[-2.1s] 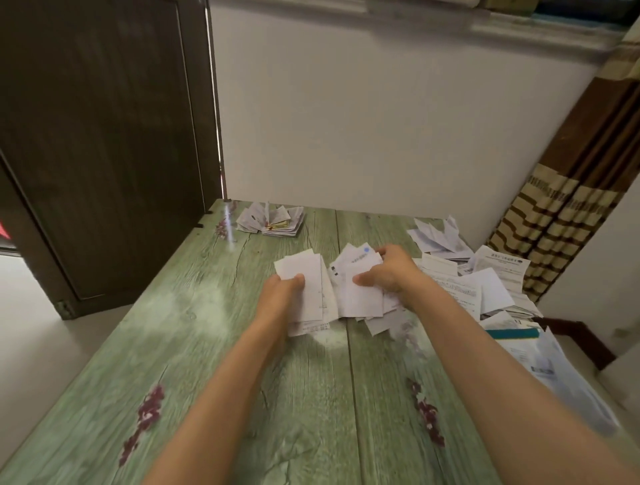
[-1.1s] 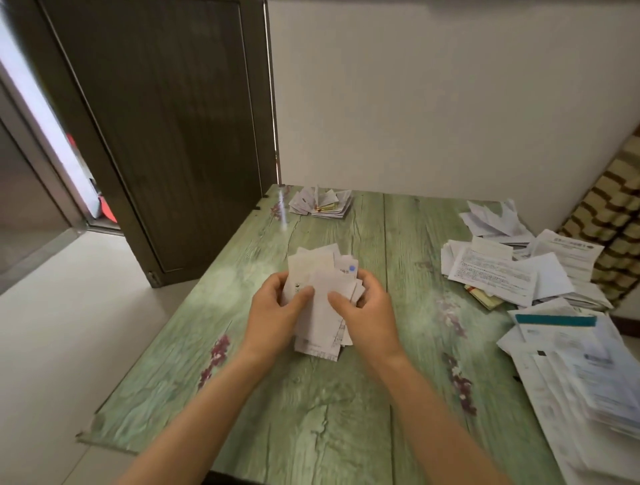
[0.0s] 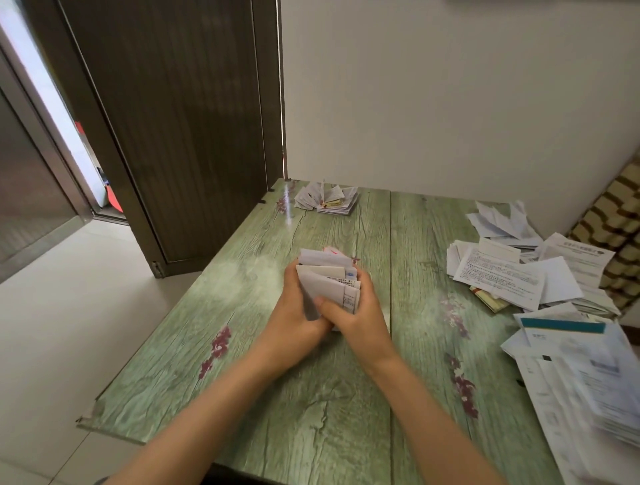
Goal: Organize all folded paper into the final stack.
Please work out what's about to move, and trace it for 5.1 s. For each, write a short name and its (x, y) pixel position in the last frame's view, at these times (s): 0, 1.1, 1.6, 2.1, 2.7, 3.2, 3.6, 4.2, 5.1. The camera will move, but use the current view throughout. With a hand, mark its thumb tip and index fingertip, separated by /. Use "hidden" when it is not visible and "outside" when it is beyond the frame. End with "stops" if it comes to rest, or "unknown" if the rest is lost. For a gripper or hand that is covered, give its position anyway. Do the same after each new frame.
stack of small folded white papers: (328, 285) (345, 288) (356, 284) (341, 290) (335, 289) (322, 285) (319, 279) (310, 308) (317, 335)
left hand: (343, 310)/(325, 263) (290, 262)/(294, 271) (286, 275)/(286, 273) (309, 271)/(323, 283) (312, 282)/(309, 284) (330, 295)/(314, 265) (341, 304)/(312, 270) (300, 290)/(290, 270) (319, 336)/(310, 291)
right hand: (312, 298)/(327, 261) (345, 276)/(332, 265) (355, 270)/(339, 261) (343, 279)/(331, 270) (346, 274)/(332, 268) (321, 286)/(329, 261) (312, 287)/(322, 265) (327, 310)/(321, 301) (321, 336)/(308, 290)

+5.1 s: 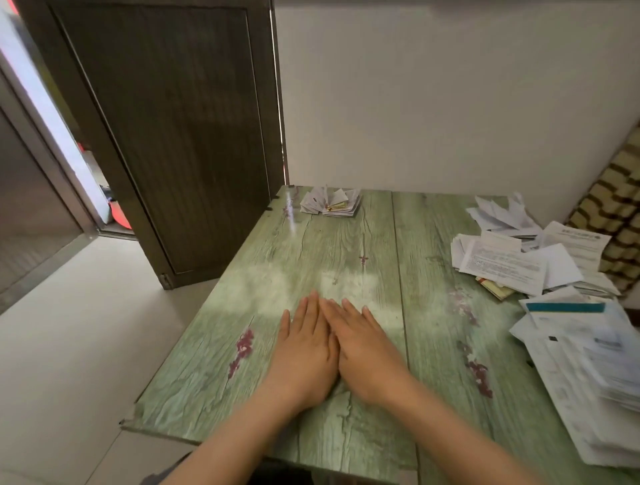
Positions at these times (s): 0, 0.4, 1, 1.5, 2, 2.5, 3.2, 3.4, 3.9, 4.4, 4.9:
stack of small folded white papers: (335, 332) (339, 343) (316, 337) (337, 343) (329, 348) (350, 284) (375, 198) stops
left hand: (336, 332)/(325, 290) (324, 335)/(307, 298) (329, 352)/(311, 302) (332, 339)/(314, 305) (337, 354)/(323, 320) (352, 289)/(344, 261) (343, 237)/(352, 228) (344, 237)/(353, 229) (343, 237)/(350, 226) (441, 254)/(447, 244) (566, 349)/(535, 344)
right hand: (338, 332)/(323, 289) (372, 335)/(374, 291) (302, 352)/(322, 302) (344, 334)/(348, 317) (338, 353)/(338, 317) (376, 267)/(345, 253) (383, 203)/(394, 199) (379, 204)/(392, 202) (387, 193)/(391, 197) (518, 243)/(512, 240) (565, 375)/(630, 370)

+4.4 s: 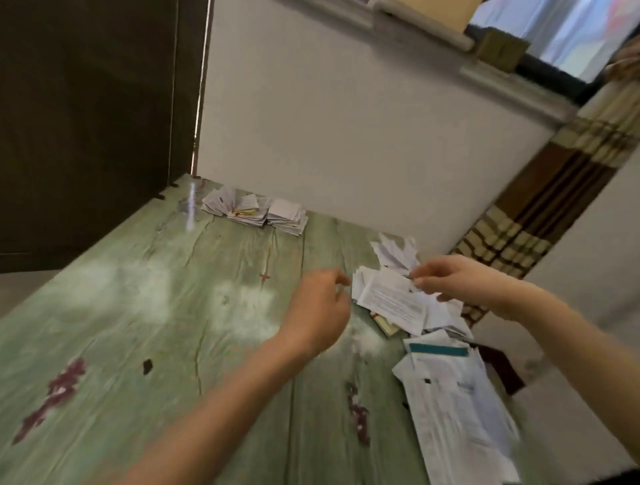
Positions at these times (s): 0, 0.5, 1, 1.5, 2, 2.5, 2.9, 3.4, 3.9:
paper stack with teal-edged leaflet: (458, 408) (455, 415) (448, 432) (361, 371) (336, 393) (334, 394) (324, 394) (318, 370) (346, 361)
bunch of folded white sheets: (405, 366) (405, 366) (405, 366) (405, 366) (431, 380) (440, 377) (436, 390) (323, 372) (341, 382)
left hand: (346, 286)/(353, 277) (439, 395)/(413, 386) (436, 426)/(382, 388) (352, 405)/(353, 358) (341, 402)/(333, 375) (336, 403)/(330, 377) (315, 399)/(323, 376) (336, 390)/(327, 359) (354, 408)/(320, 334)
right hand: (413, 286)/(408, 281) (433, 418)/(476, 408) (442, 432)/(442, 396) (339, 411)/(360, 368) (415, 385)/(457, 341) (435, 384)/(457, 366) (436, 394)/(430, 378) (341, 382)/(360, 358) (338, 401)/(370, 342)

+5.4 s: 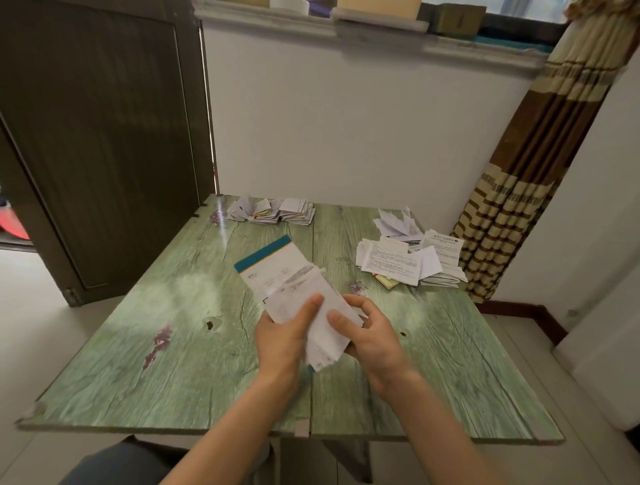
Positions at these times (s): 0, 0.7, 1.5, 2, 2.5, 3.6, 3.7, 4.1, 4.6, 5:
paper stack with teal-edged leaflet: (298, 300) (280, 308) (261, 282) (256, 336) (250, 345) (252, 235) (253, 235) (254, 233) (248, 230) (248, 230)
left hand: (320, 300)/(304, 288) (313, 304)/(310, 297) (272, 280)/(265, 283) (272, 310)/(271, 285) (258, 315)/(258, 313) (251, 238)/(254, 225) (253, 238)/(254, 224) (261, 230)/(256, 211) (324, 255)/(321, 237) (366, 254)/(361, 245)
right hand: (327, 314)/(334, 297) (300, 309)/(300, 278) (301, 273)/(299, 299) (278, 298)/(286, 320) (270, 296)/(272, 299) (275, 229)/(283, 230) (272, 228)/(283, 228) (275, 210)/(282, 213) (356, 258)/(356, 239) (381, 272)/(387, 253)

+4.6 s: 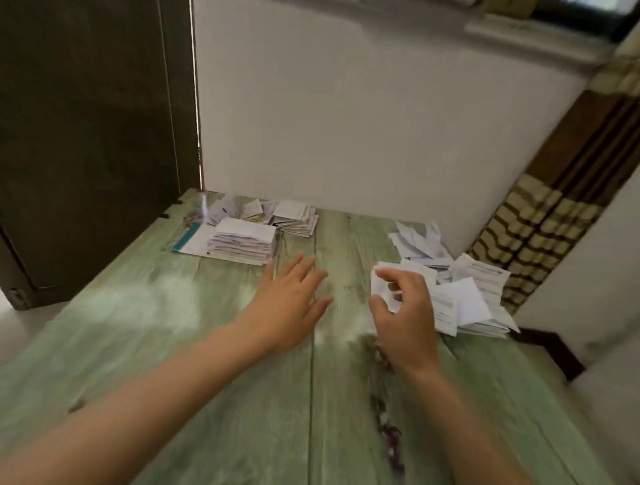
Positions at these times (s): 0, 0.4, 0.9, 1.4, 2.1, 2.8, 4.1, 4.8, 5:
folded text-printed leaflet: (436, 306) (413, 300) (466, 275) (408, 320) (362, 280) (367, 272) (357, 248) (376, 250) (364, 256)
bunch of cream booklets and leaflets: (419, 326) (419, 326) (419, 326) (419, 326) (422, 294) (376, 304) (353, 292) (367, 299) (355, 299)
plain white folded sheet: (467, 301) (467, 301) (467, 301) (467, 301) (467, 301) (467, 301) (414, 284) (401, 300) (422, 301)
left hand: (337, 290)/(333, 262) (395, 290)/(386, 275) (407, 275)/(406, 265) (385, 289)/(397, 292) (359, 287)/(362, 283) (362, 284)/(375, 285) (350, 267)/(367, 269) (365, 272)/(381, 278) (355, 274)/(361, 272)
right hand: (381, 296)/(381, 269) (411, 314)/(416, 285) (471, 278)/(465, 268) (418, 316)/(417, 322) (424, 316)/(411, 289) (395, 312)/(376, 302) (378, 325)/(355, 295) (397, 296)/(382, 299) (433, 288)/(436, 289)

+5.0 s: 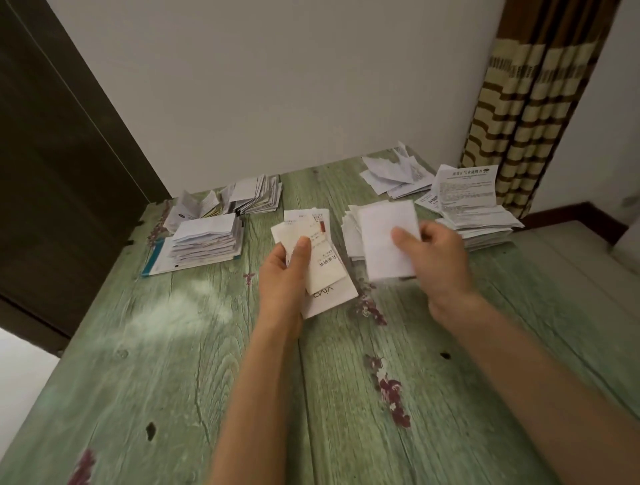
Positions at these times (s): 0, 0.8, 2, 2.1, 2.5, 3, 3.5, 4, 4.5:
bunch of cream booklets and leaflets: (315, 265) (340, 244) (291, 243) (303, 242) (324, 236) (318, 223) (333, 230) (340, 243) (341, 241)
plain white folded sheet: (389, 240) (343, 251) (293, 250) (307, 251) hidden hidden hidden hidden hidden
small bunch of off-white folded papers: (352, 232) (352, 232) (349, 216) (336, 220) (316, 233) (316, 247) (329, 246) (340, 258) (335, 256)
left hand: (308, 239)/(314, 234) (353, 256)/(338, 227) (293, 249)/(288, 233) (303, 248)/(298, 231) (332, 243)/(323, 227) (336, 255)/(320, 226) (342, 251)/(328, 225) (356, 259)/(344, 235) (358, 254)/(345, 230)
right hand: (393, 222)/(395, 223) (354, 247)/(353, 228) (370, 206)/(372, 199) (360, 214)/(359, 205) (340, 234)/(348, 211) (332, 265)/(329, 215) (337, 244)/(344, 212) (486, 176)/(497, 151) (473, 207)/(473, 200)

